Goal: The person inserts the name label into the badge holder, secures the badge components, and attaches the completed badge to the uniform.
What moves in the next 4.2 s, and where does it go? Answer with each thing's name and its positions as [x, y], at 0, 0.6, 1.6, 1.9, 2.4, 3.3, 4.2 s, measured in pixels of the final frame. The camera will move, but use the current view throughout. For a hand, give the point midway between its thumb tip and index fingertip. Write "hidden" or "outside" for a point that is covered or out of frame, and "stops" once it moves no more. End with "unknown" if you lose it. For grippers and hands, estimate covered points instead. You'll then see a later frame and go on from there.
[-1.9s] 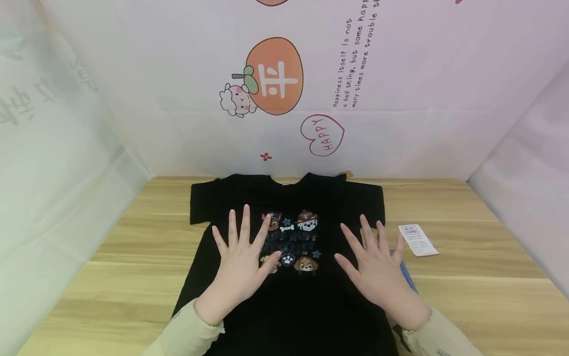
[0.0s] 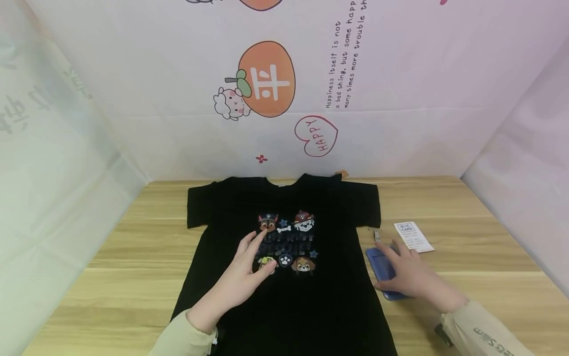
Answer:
blue badge holder: [384, 271] [389, 273] [393, 275] [391, 276] [383, 269] [367, 259] [331, 259]
clear badge strap with safety pin: [377, 236] [367, 240] [367, 242] [366, 241] [365, 237] [358, 225] [336, 213]
left hand: [276, 245] [277, 246] [291, 244] [295, 240] [302, 240] [314, 239] [315, 235]
right hand: [379, 264] [390, 259] [396, 258] [395, 256] [393, 250] [383, 240] [358, 235]

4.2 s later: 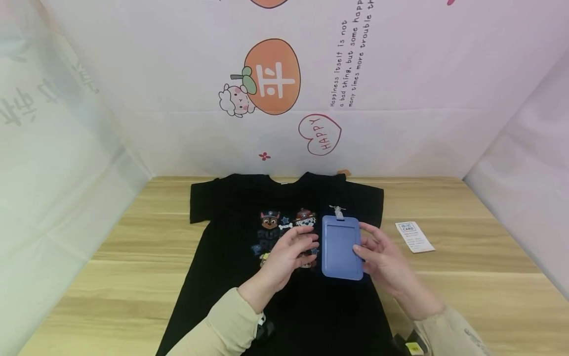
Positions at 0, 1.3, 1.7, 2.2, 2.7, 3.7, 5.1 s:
blue badge holder: [341, 247] [309, 254] [304, 258] [300, 267] [295, 274] [291, 286] [287, 281]
clear badge strap with safety pin: [339, 212] [315, 217] [315, 222] [319, 231] [317, 240] [318, 255] [312, 263]
left hand: [318, 233] [304, 230] [302, 232] [301, 238] [298, 245] [299, 258] [294, 258]
right hand: [360, 234] [328, 247] [331, 247] [343, 239] [347, 236] [332, 239] [325, 259]

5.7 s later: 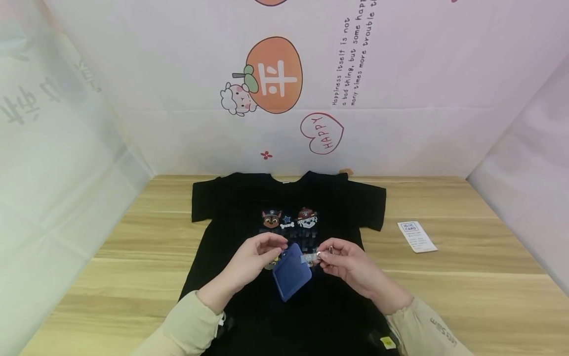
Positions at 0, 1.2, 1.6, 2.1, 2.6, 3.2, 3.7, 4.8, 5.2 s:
blue badge holder: [292, 272] [289, 264] [287, 265] [292, 257] [293, 245] [292, 241] [290, 240] [291, 244] [290, 244]
left hand: [290, 247] [296, 252] [297, 253] [302, 246] [309, 242] [308, 246] [308, 250] stops
right hand: [325, 252] [316, 253] [318, 257] [316, 259] [317, 260] [315, 263] [315, 266] [318, 271] [324, 270]

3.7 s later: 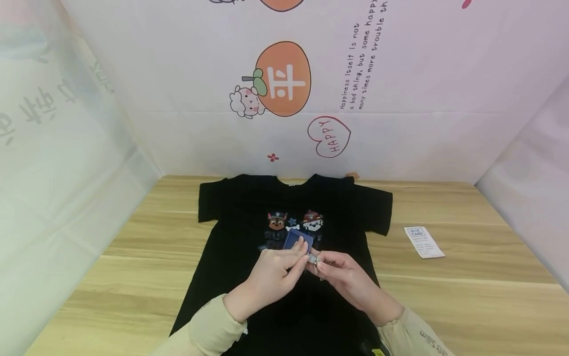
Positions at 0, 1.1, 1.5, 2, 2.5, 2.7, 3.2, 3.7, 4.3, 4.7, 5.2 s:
blue badge holder: [297, 241] [297, 246] [297, 246] [302, 246] [303, 251] [302, 254] [300, 265] [302, 272] [305, 277] stops
clear badge strap with safety pin: [313, 259] [318, 265] [319, 264] [324, 257] [324, 252] [324, 252] [330, 251] stops
right hand: [322, 268] [325, 273] [330, 273] [338, 265] [339, 260] [338, 258] [341, 255] [340, 245] stops

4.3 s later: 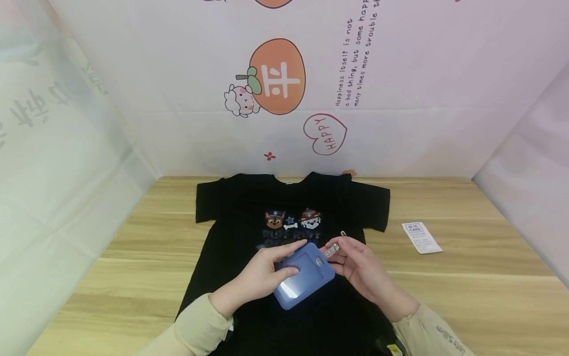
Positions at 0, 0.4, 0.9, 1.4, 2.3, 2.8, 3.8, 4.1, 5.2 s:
blue badge holder: [302, 276] [303, 276] [302, 277] [303, 277] [290, 271] [286, 269] stops
clear badge strap with safety pin: [332, 250] [334, 251] [333, 252] [329, 253] [342, 242] [334, 249] [331, 261] stops
left hand: [308, 255] [308, 256] [308, 258] [308, 258] [293, 252] [289, 249] stops
right hand: [338, 242] [337, 243] [336, 245] [332, 247] [347, 232] [338, 238] [334, 253] stops

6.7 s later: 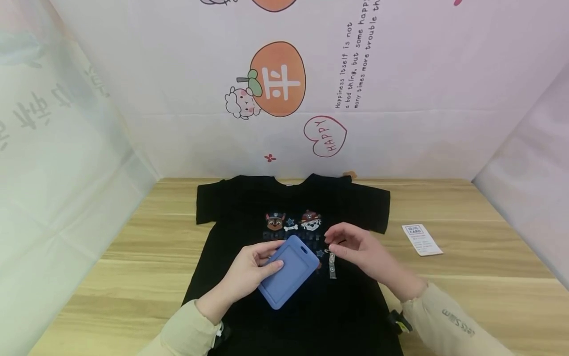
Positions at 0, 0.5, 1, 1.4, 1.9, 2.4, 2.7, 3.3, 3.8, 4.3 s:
blue badge holder: [289, 272] [291, 276] [295, 281] [297, 287] [297, 283] [305, 266] [305, 266] [303, 266] [302, 264] [299, 268]
left hand: [291, 253] [295, 256] [301, 261] [304, 265] [298, 264] [294, 260] [296, 263] [293, 257] stops
right hand: [333, 242] [320, 269] [317, 285] [320, 289] [321, 278] [328, 256] [326, 254] [328, 252] [329, 255] [328, 259]

